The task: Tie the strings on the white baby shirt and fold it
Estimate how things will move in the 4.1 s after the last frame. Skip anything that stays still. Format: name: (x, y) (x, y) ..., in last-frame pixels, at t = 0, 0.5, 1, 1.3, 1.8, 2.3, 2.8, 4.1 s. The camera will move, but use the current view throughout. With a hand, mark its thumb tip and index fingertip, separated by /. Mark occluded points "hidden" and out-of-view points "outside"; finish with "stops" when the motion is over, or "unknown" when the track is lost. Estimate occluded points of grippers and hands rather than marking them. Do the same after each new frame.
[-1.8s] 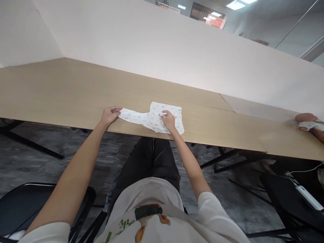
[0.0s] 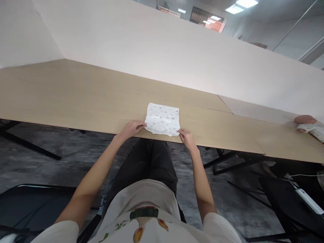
white patterned baby shirt: (163, 119) (163, 119) (163, 117) (163, 119) (164, 119) (161, 120) (162, 120) (166, 102)
left hand: (145, 127)/(147, 128) (146, 110)/(148, 110) (150, 108)/(150, 111) (147, 110)/(147, 110) (147, 112)/(147, 111) (144, 110)/(146, 109) (148, 114)/(147, 112) (147, 86)/(145, 87)
right hand: (181, 134)/(176, 133) (185, 118)/(183, 115) (180, 116)/(179, 116) (183, 116)/(181, 116) (181, 116)/(180, 115) (178, 117)/(177, 117) (177, 118)/(177, 117) (189, 95)/(191, 100)

